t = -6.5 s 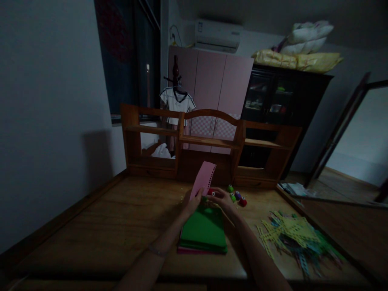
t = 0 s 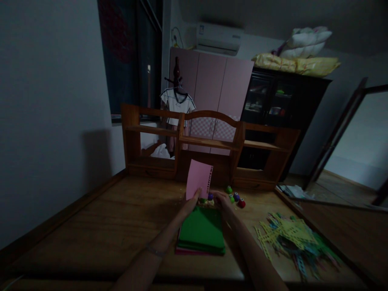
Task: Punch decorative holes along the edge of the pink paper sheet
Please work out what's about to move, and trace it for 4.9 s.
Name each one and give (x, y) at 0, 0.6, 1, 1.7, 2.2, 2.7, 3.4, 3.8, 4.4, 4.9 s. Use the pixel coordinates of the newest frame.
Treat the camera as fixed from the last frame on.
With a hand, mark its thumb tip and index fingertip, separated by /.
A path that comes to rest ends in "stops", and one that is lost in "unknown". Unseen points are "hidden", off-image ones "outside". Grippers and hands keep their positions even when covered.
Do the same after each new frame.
pink paper sheet: hidden (200, 179) (199, 177) (188, 189) (185, 191) (186, 191) (190, 191) (192, 192) (194, 191) (195, 190)
right hand: (215, 193)/(210, 194) (212, 194)/(210, 196) (214, 193)/(211, 194) (208, 197)/(207, 198) (208, 197)/(208, 199) (208, 197)/(208, 198) stops

